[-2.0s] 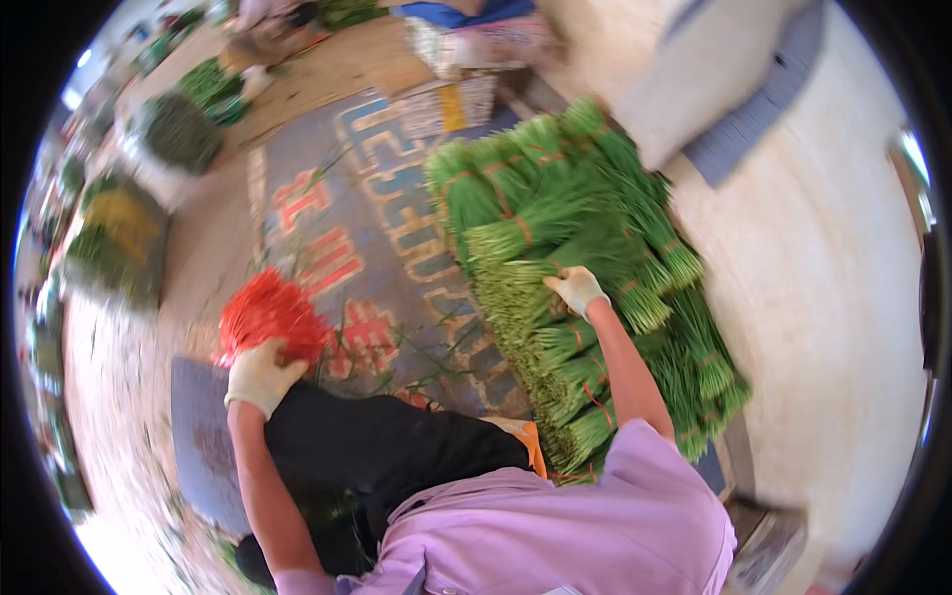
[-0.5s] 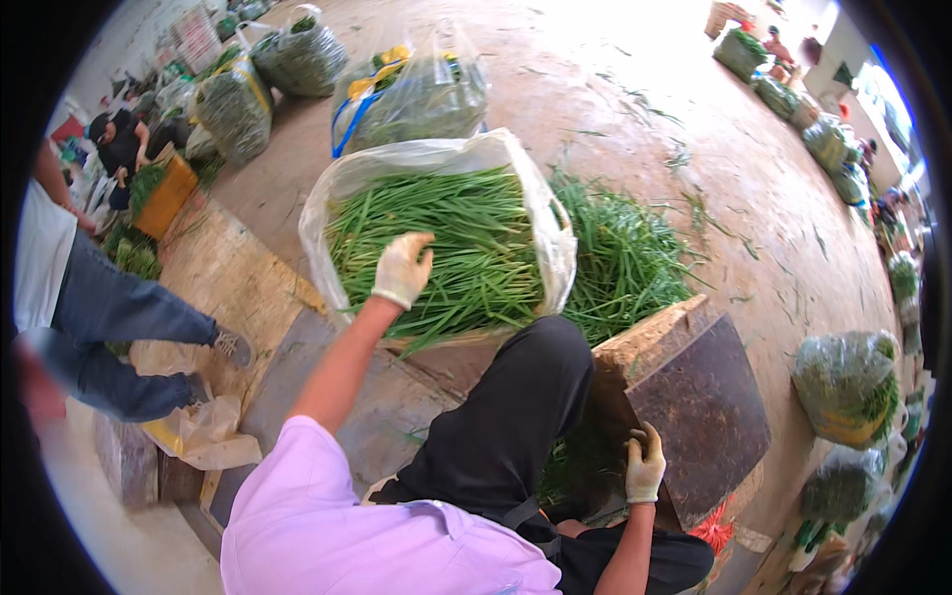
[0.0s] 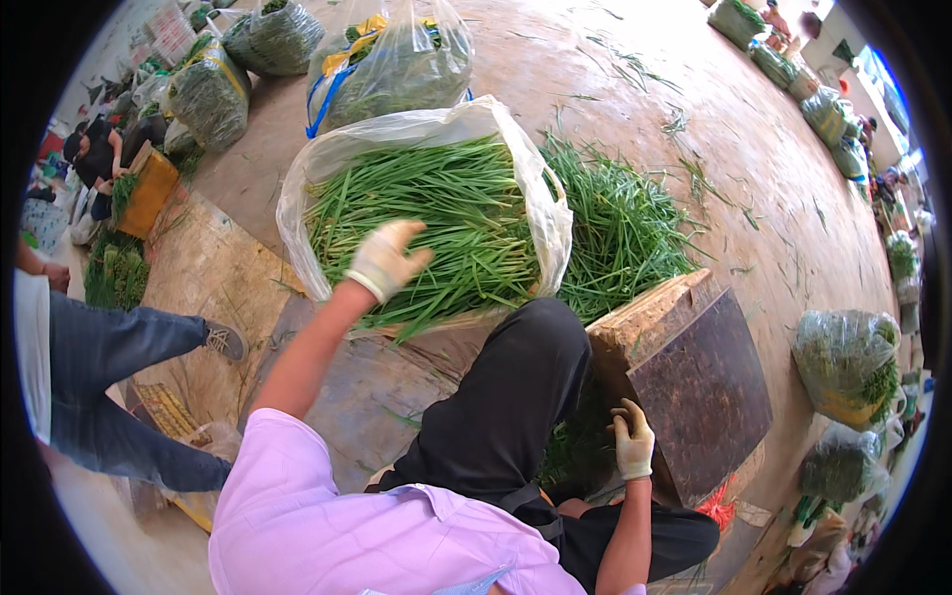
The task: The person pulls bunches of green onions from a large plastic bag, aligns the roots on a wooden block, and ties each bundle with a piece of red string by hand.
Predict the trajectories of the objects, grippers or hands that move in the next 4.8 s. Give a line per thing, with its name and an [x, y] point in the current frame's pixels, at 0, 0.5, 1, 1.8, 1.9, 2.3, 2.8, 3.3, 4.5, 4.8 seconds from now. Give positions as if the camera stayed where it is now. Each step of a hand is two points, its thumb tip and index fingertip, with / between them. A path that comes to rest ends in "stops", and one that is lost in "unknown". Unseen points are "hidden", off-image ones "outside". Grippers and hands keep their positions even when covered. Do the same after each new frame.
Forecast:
bunch of green onions: hidden [470, 227] [503, 245] [703, 351] [716, 375] [696, 355] [658, 362] [628, 311] [732, 435] [734, 440]
left hand: [428, 255]/[418, 222] [440, 233]/[427, 213] [491, 268]/[484, 238] [463, 281]/[461, 244] [520, 276]/[535, 233] [665, 445]/[675, 433] [667, 314]/[674, 291] [646, 281]/[649, 281] [615, 413]/[608, 412] [603, 451]/[622, 416]
right hand: [619, 418]/[625, 400] [610, 420]/[613, 403] [502, 248]/[508, 221] [760, 375]/[767, 376] [775, 405]/[775, 405] [752, 418]/[750, 407] [708, 447]/[710, 418] [623, 427]/[631, 416] [816, 430]/[805, 421] [803, 421]/[799, 409]

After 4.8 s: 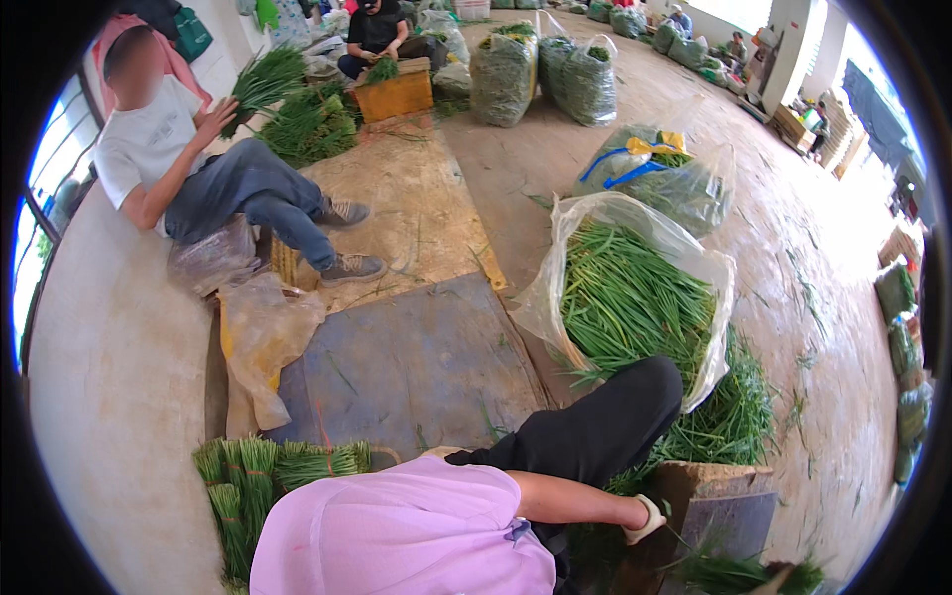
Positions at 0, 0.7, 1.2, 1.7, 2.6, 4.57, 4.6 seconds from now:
bunch of green onions: [736, 574] [752, 569] [727, 573] [739, 565] [744, 442] [712, 403] [711, 404]
left hand: [628, 544]/[656, 524] [694, 589]/[761, 543] [659, 566]/[690, 542] [602, 521]/[610, 516] [767, 443]/[770, 438] [718, 357]/[722, 364] [716, 358]/[720, 365]
right hand: [800, 569]/[798, 562] [766, 557]/[784, 548] [749, 578]/[782, 568] [770, 565]/[780, 556] [667, 512]/[687, 497] [699, 509]/[712, 509] [703, 502]/[718, 503]

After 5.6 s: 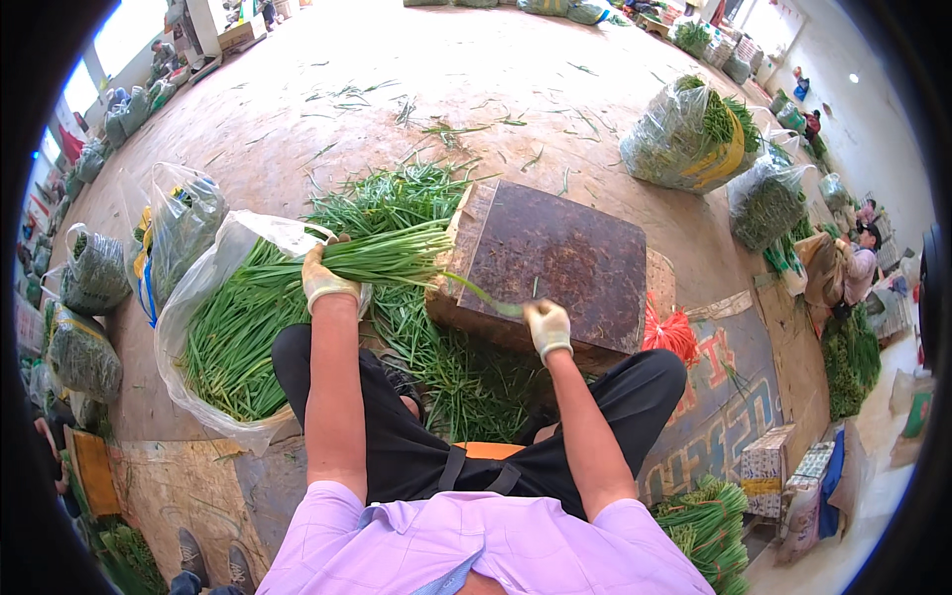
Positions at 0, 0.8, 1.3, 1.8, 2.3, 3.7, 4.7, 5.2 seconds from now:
bunch of green onions: [369, 257] [361, 266] [356, 264] [347, 242] [377, 263] [415, 268] [517, 297] [537, 304]
left hand: [316, 247]/[328, 240] [331, 241]/[340, 238] [332, 239]/[334, 238] [389, 245]/[387, 237] [361, 238]/[361, 228] [460, 298]/[448, 282] [524, 350]/[527, 349] [549, 367]/[540, 360]
right hand: [522, 309]/[525, 310] [454, 265]/[451, 258] [429, 285]/[430, 276] [408, 291]/[404, 265] [502, 284]/[502, 256] [442, 343]/[456, 321] [526, 363]/[527, 351] [513, 292]/[510, 281]

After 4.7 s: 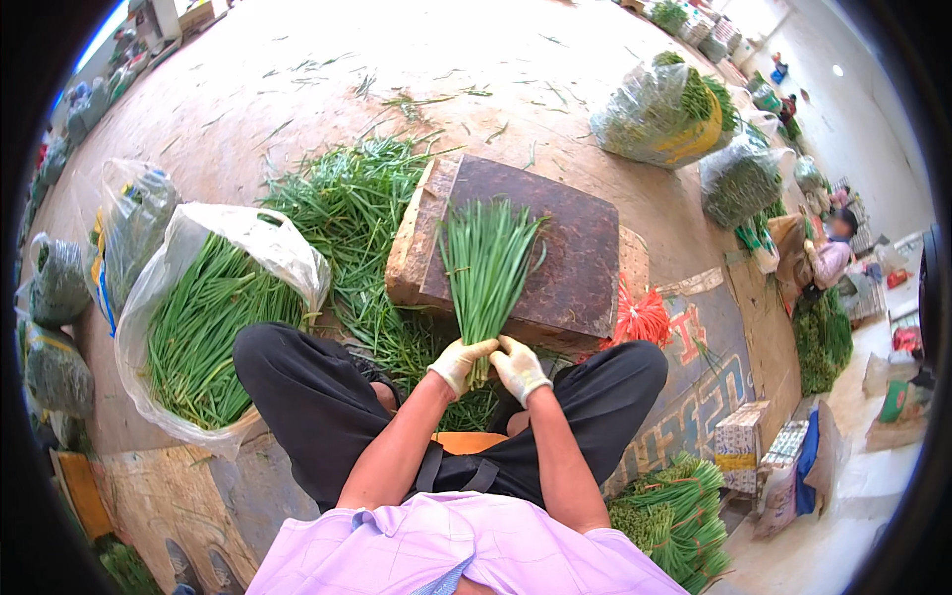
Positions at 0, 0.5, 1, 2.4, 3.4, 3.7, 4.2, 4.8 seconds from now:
bunch of green onions: [485, 283] [507, 290] [498, 290] [486, 292] [486, 293] [482, 294] [493, 290] [480, 273]
left hand: [494, 340]/[497, 338] [521, 357]/[511, 348] [494, 342]/[501, 345] [463, 324]/[493, 330] [474, 334]/[495, 337] [470, 334]/[490, 335] [487, 337]/[499, 340] [456, 324]/[471, 335]
right hand: [497, 352]/[497, 338] [481, 277]/[478, 264] [551, 256]/[542, 253] [501, 294]/[498, 291] [482, 277]/[488, 270] [480, 271]/[482, 270] [439, 404]/[435, 395] [287, 407]/[280, 382]

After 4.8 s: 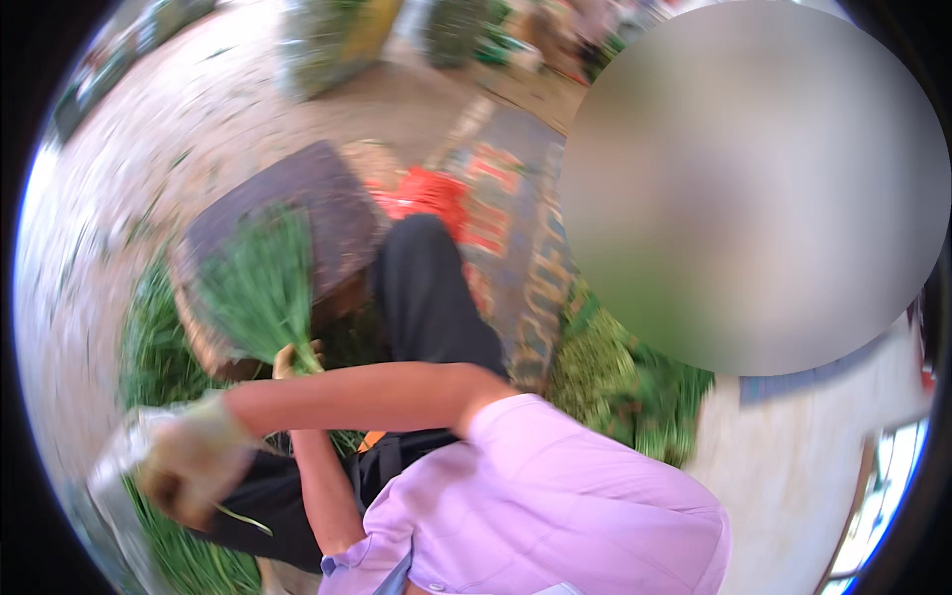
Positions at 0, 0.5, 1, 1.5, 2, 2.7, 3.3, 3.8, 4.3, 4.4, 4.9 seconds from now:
left hand: [288, 344]/[307, 339] [271, 316]/[282, 309] [266, 315]/[279, 307] [276, 320]/[289, 310] [298, 326]/[315, 315] [318, 339]/[320, 334] [313, 342]/[317, 330] [325, 360]/[321, 349] [330, 368]/[327, 356] stops
right hand: [206, 528]/[190, 517] [531, 413]/[532, 398] [537, 398]/[531, 397] [402, 442]/[409, 434] [388, 384]/[389, 379] [294, 276]/[296, 273] [368, 346]/[357, 312] [303, 229]/[301, 228] [295, 172]/[301, 180] [311, 155]/[310, 167] [310, 171]/[307, 169]

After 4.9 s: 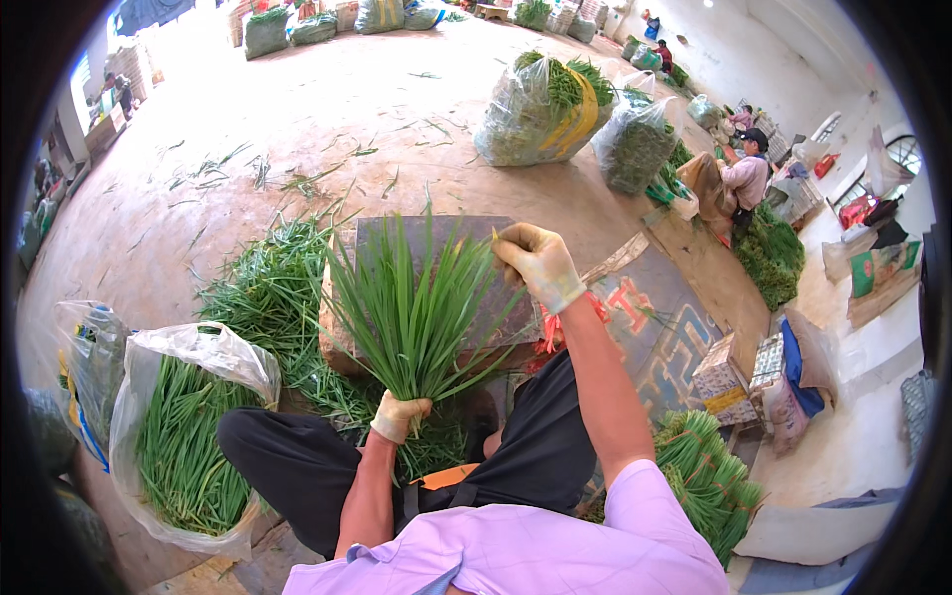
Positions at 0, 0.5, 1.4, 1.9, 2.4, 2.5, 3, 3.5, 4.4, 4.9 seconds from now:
bunch of green onions: [412, 312] [413, 314] [415, 318] [410, 313] [407, 314] [413, 314] [406, 316] [413, 313] [397, 312] [378, 317]
left hand: [426, 404]/[426, 391] [427, 405]/[427, 394] [430, 403]/[430, 396] [431, 396]/[427, 384] [428, 397]/[425, 389] [432, 397]/[430, 389] [429, 399]/[425, 387] [423, 401]/[424, 389] [415, 401]/[417, 383] [400, 399]/[404, 393]
right hand: [494, 251]/[490, 247] [472, 237]/[472, 229] [540, 211]/[537, 208] [485, 269]/[482, 259] [469, 248]/[467, 254] [522, 225]/[512, 225] [440, 312]/[442, 300] [496, 253]/[497, 242] [486, 356]/[477, 354] [451, 297]/[438, 317]

